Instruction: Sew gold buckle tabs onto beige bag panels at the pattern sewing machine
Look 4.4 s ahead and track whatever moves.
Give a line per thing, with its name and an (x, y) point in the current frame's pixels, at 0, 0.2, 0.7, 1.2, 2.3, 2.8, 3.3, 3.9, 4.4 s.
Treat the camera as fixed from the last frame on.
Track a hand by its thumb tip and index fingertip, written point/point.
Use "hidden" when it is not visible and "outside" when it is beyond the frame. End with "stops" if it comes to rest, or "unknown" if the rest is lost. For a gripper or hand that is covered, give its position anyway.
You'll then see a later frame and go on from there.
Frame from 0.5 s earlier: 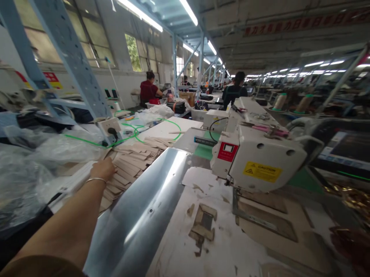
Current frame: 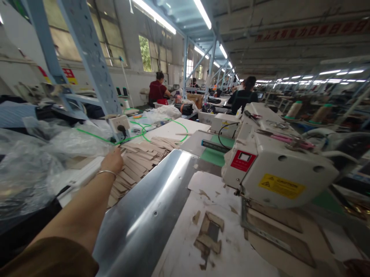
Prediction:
beige strap tab: hidden (133, 149) (244, 218) hidden (287, 225) (285, 224) (289, 226) stops
gold buckle: hidden hidden (300, 242) hidden (301, 230) (299, 229) (304, 232) (310, 232) (309, 233)
left hand: (129, 154)/(125, 151) (136, 151)/(133, 149) (245, 222)/(239, 218) (280, 243)/(288, 243) (290, 252)/(281, 221) (284, 244)/(279, 221) (285, 246)/(283, 223) (287, 246)/(284, 224) (288, 247)/(283, 223)

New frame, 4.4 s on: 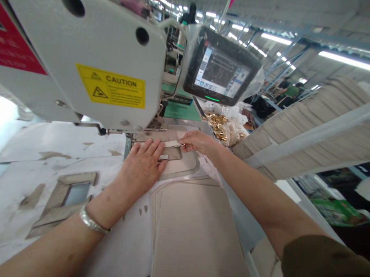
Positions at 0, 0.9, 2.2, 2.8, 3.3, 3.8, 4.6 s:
beige bag panel: (168, 150) (168, 150) (171, 151) (131, 155) (128, 149) (157, 148) (171, 151)
beige strap tab: (170, 144) (157, 144) (160, 144) (122, 145) (119, 140) (149, 139) (161, 142)
gold buckle: (180, 142) (183, 144) (182, 143) (150, 144) (148, 139) (174, 140) (186, 144)
left hand: (166, 160)/(165, 145) (176, 160)/(176, 145) (146, 161)/(136, 154) (114, 164)/(96, 161) (108, 159)/(95, 155) (131, 170)/(132, 161) (178, 188)/(180, 186)
right hand: (176, 142)/(183, 141) (177, 145)/(180, 147) (174, 146)/(176, 147) (149, 148)/(148, 148) (147, 142)/(148, 143) (170, 141)/(171, 142) (178, 145)/(181, 145)

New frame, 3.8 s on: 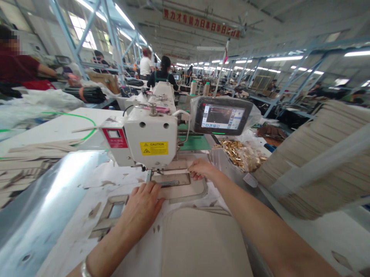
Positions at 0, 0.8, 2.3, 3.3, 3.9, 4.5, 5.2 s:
beige bag panel: (178, 178) (188, 180) outside hidden hidden hidden hidden
beige bag panel: (202, 246) (202, 246) (216, 268) (231, 198) (186, 178) stops
beige strap tab: (172, 172) (181, 173) outside hidden hidden hidden hidden
gold buckle: (190, 171) (200, 173) outside hidden hidden hidden hidden
left hand: (161, 197)/(161, 189) (197, 215)/(199, 213) (198, 218)/(206, 222) (209, 247)/(209, 232) (191, 232)/(187, 209) (184, 222)/(180, 205) (187, 215)/(186, 208)
right hand: (189, 170)/(190, 172) (196, 173)/(198, 173) unknown

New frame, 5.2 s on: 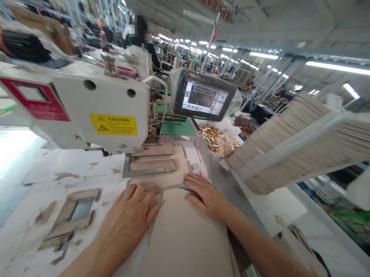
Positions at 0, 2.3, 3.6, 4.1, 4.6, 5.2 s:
beige strap tab: hidden (116, 171) (166, 159) stops
gold buckle: hidden (186, 168) (176, 157) stops
left hand: (159, 203)/(160, 195) (103, 185)/(117, 172) (168, 174)/(164, 158) (165, 175)/(153, 159) (163, 173)/(156, 161) (164, 173)/(162, 162)
right hand: (188, 198)/(182, 183) (182, 162)/(183, 163) (174, 155)/(179, 159) (170, 157)/(175, 159) (173, 159)/(177, 158) (172, 160)/(178, 164)

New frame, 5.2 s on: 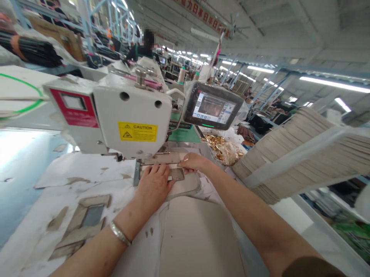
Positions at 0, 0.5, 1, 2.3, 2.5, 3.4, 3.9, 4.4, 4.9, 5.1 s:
beige bag panel: (173, 174) (173, 174) (173, 174) (173, 174) (173, 174) (176, 174) (163, 175) (136, 179) (143, 172) (150, 172)
beige strap tab: (172, 166) (173, 166) (172, 165) (171, 166) (161, 167) (165, 167) (153, 168) (128, 170) (136, 164) (144, 164)
gold buckle: (181, 164) (182, 166) (181, 163) (181, 166) (181, 166) (183, 165) (173, 167) (153, 168) (160, 164) (165, 163)
left hand: (172, 180)/(169, 169) (172, 180)/(170, 169) (172, 180)/(170, 169) (174, 180)/(175, 169) (181, 180)/(182, 169) (158, 181)/(150, 177) (146, 183)/(134, 180) (119, 186)/(103, 186) (127, 180)/(116, 177) (132, 181)/(124, 177)
right hand: (178, 167)/(185, 171) (176, 162)/(184, 163) (179, 164)/(182, 165) (179, 167)/(184, 169) (179, 166)/(183, 167) (182, 166)/(183, 167) (172, 168)/(174, 169) (151, 170)/(152, 171) (158, 165)/(159, 167) (164, 165)/(165, 166)

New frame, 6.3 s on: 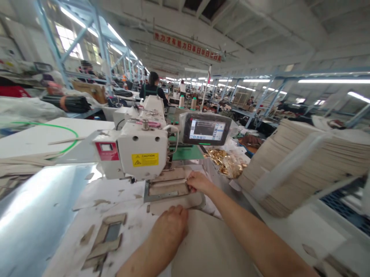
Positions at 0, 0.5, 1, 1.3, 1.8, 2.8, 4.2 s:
beige bag panel: (176, 190) (194, 187) (353, 267) hidden hidden hidden hidden
beige bag panel: (208, 248) (208, 248) (203, 259) (213, 267) (209, 256) (208, 258) (184, 188)
beige strap tab: (170, 182) (192, 182) (328, 250) hidden hidden hidden hidden
gold buckle: (188, 181) (207, 179) outside hidden hidden hidden hidden
left hand: (179, 230)/(185, 224) (181, 234)/(187, 233) (189, 244)/(197, 230) (192, 247)/(193, 248) (193, 236)/(191, 241) (170, 227)/(165, 233) (179, 244)/(179, 230)
right hand: (187, 185)/(188, 184) (205, 180)/(209, 179) (361, 254)/outside (265, 256)/(259, 231) (231, 221)/(229, 205) (214, 241)/(212, 236) (197, 181)/(196, 179)

